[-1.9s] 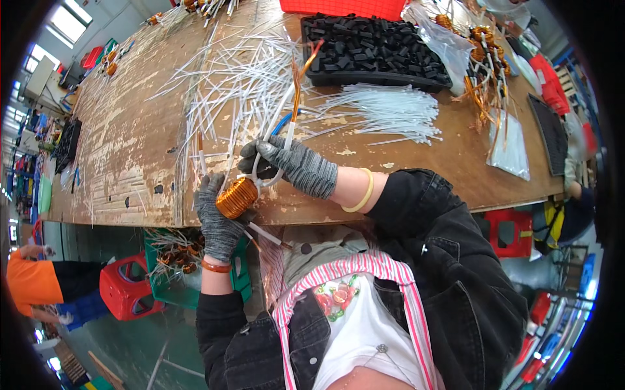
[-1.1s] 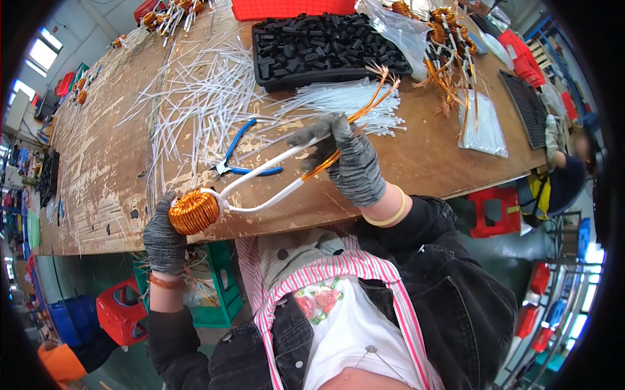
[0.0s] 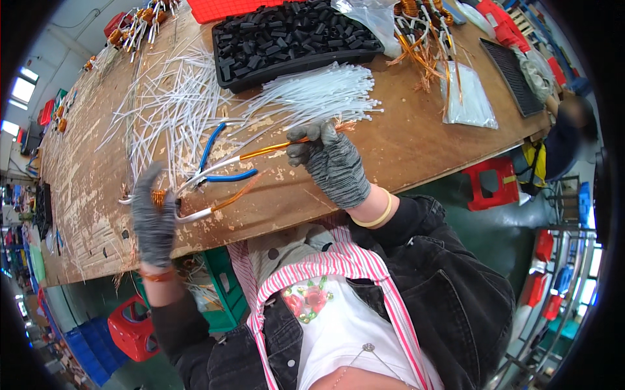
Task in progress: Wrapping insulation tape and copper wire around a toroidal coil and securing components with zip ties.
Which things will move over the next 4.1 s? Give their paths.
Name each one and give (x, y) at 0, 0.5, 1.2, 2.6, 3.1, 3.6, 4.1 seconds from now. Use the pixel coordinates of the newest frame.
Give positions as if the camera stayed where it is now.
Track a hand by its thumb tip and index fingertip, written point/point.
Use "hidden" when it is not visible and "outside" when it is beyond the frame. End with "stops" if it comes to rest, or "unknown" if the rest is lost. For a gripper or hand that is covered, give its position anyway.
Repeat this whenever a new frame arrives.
copper toroidal coil with white-sleeved leads: (158, 200) (154, 205) (147, 206) (145, 205) (146, 206) (145, 207) (165, 204)
left hand: (170, 194)/(158, 167) (212, 184)/(212, 176) (193, 184)/(196, 175) (199, 191)/(200, 180) (197, 189)/(198, 179) (194, 187)/(197, 178) (266, 153)/(267, 134)
right hand: (333, 124)/(315, 138) (350, 106)/(340, 122) (335, 122)/(310, 115) (274, 24)/(262, 18) (280, 13)/(273, 3) (310, 130)/(287, 114) (342, 120)/(325, 117)

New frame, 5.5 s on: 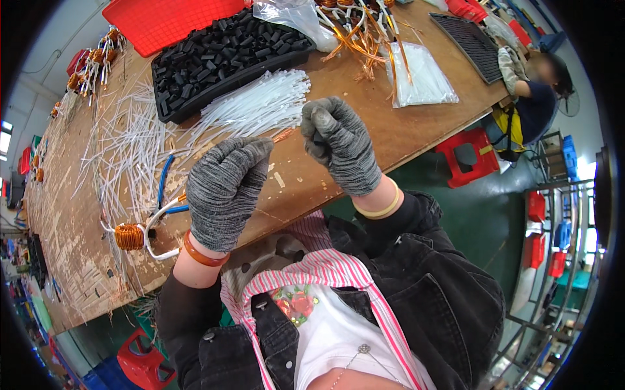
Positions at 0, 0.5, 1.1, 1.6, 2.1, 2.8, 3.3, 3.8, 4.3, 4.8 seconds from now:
copper toroidal coil with white-sleeved leads: (129, 236) (131, 237) (130, 236) (131, 235) (130, 234) (129, 234) (127, 235) (116, 240) (122, 242) (122, 243)
short black sleeve: hidden hidden (303, 121) (298, 123) (296, 123) (277, 139) (262, 140) (227, 169) (191, 185) (172, 204)
left hand: (263, 159)/(265, 145) (265, 162)/(266, 151) (261, 159)/(262, 148) (263, 159)/(263, 146) (264, 158)/(265, 146) (260, 155)/(253, 145) (208, 188)/(201, 174) (174, 207)/(169, 192) (158, 221)/(163, 214) (162, 222)/(162, 211)
right hand: (321, 111)/(306, 108) (306, 130)/(306, 119) (322, 116)/(301, 102) (317, 118)/(297, 106) (311, 122)/(294, 108) (281, 140)/(275, 130) (263, 139)/(257, 136) (219, 175)/(217, 167) (189, 188)/(185, 176) (173, 212)/(168, 201)

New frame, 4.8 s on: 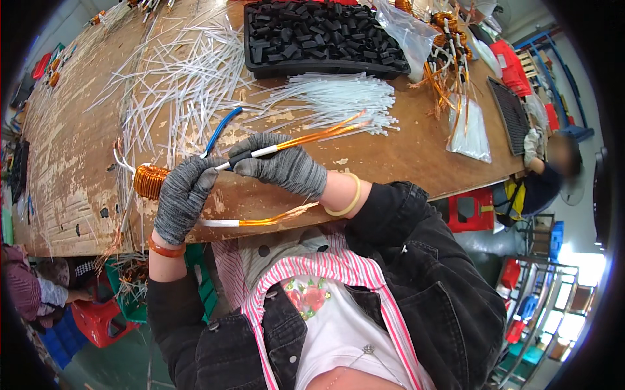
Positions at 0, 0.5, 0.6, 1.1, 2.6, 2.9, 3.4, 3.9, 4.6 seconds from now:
copper toroidal coil with white-sleeved leads: (150, 182) (148, 182) (148, 182) (146, 184) (148, 194) (150, 195) stops
short black sleeve: (240, 159) (199, 164) (200, 165) (212, 169) stops
left hand: (213, 174)/(217, 162) (212, 178)/(206, 150) (215, 178)/(206, 150) (219, 176)/(213, 164) (220, 221)/(219, 212) (255, 220)/(253, 209) (261, 213)/(262, 203) (257, 216)/(257, 207) (257, 215)/(255, 204)
right hand: (240, 168)/(234, 153) (210, 173)/(205, 158) (211, 171)/(207, 156) (240, 149)/(242, 159) (269, 202)/(259, 193) (274, 203)/(267, 195) (292, 195)/(286, 187) (285, 206)/(279, 188) (324, 169)/(309, 149)

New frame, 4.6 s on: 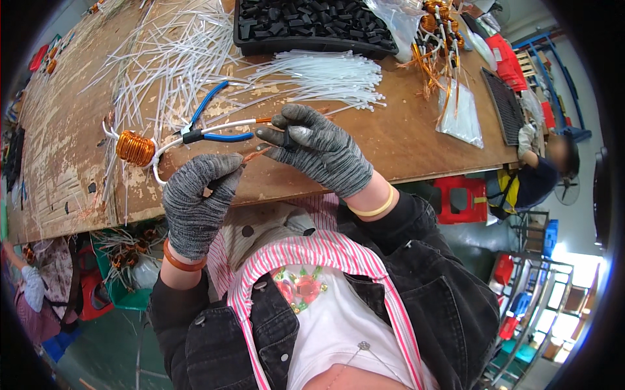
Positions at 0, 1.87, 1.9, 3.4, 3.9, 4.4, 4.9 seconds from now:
short black sleeve: hidden (278, 134) (277, 134) (240, 163) (232, 169) (229, 175) (216, 176)
left hand: (235, 175)/(233, 163) (239, 168)/(237, 157) (239, 168)/(237, 157) (231, 183)/(222, 172) (213, 186)/(210, 174) (201, 187)/(202, 175) (179, 185)/(177, 169)
right hand: (304, 130)/(290, 111) (287, 138)/(287, 114) (285, 140)/(285, 115) (242, 171)/(242, 151) (233, 183)/(228, 156) (225, 190)/(219, 166) (221, 185)/(212, 161)

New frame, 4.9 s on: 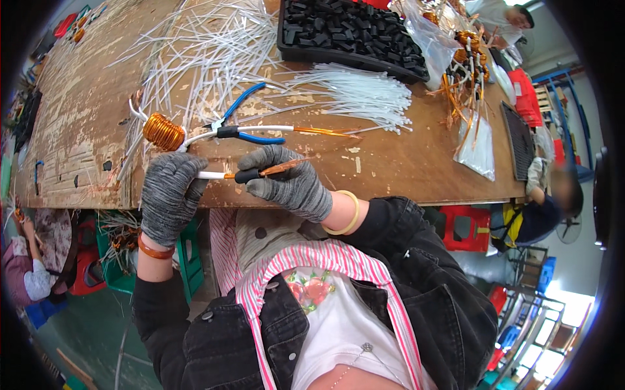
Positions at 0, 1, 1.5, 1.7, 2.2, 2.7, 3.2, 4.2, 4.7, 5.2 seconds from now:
copper toroidal coil with white-sleeved leads: (164, 133) (169, 130) (166, 130) (161, 132) (194, 118) (197, 119) (196, 116) (198, 119) stops
short black sleeve: (228, 132) (228, 132) (234, 128) (224, 135) (234, 152) (243, 169) (228, 157) (244, 164) stops
short black sleeve: (247, 176) (212, 195) (192, 189) (186, 190) hidden hidden hidden (222, 174) hidden hidden
left hand: (204, 179)/(205, 163) (213, 190)/(213, 168) (198, 185)/(193, 169) (194, 185)/(189, 171) (226, 185)/(232, 172) (252, 182)/(261, 183) (219, 169)/(237, 164) (224, 171)/(231, 170) (223, 166)/(229, 159) (223, 163)/(232, 164)
right hand: (251, 186)/(244, 161) (234, 197)/(223, 181) (311, 131)/(299, 115) (308, 158)/(293, 144) (264, 208)/(256, 195) (262, 199)/(259, 209) (256, 208)/(249, 213) (258, 220)/(264, 216) (259, 217)/(267, 215) (263, 216)/(258, 207)

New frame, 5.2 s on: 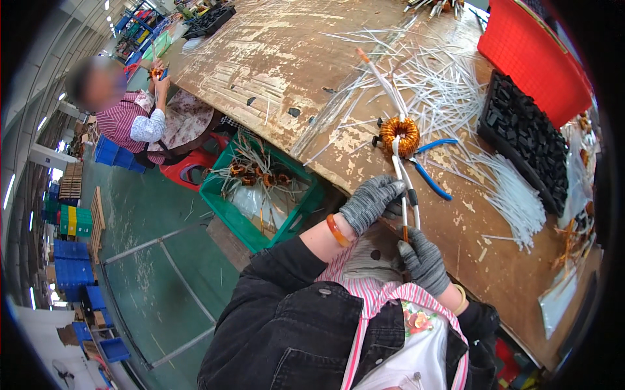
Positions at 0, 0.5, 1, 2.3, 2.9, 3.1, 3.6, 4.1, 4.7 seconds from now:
bunch of white zip ties: hidden hidden hidden hidden hidden hidden hidden (540, 214) (502, 218)
left hand: (401, 184)/(404, 189) (405, 183)/(410, 195) (403, 182)/(410, 197) (403, 186)/(410, 198) (373, 168)/(384, 179) (377, 171)/(386, 182) (375, 173)/(384, 181) (374, 175)/(383, 181) (375, 180)/(380, 180)
right hand: (402, 244)/(401, 235) (413, 243)/(405, 250) (423, 251)/(408, 256) (413, 269)/(410, 274) (506, 257)/(517, 247) (511, 240)/(519, 226) (520, 213)/(520, 207) (528, 216)/(529, 209) (500, 213)/(497, 203)

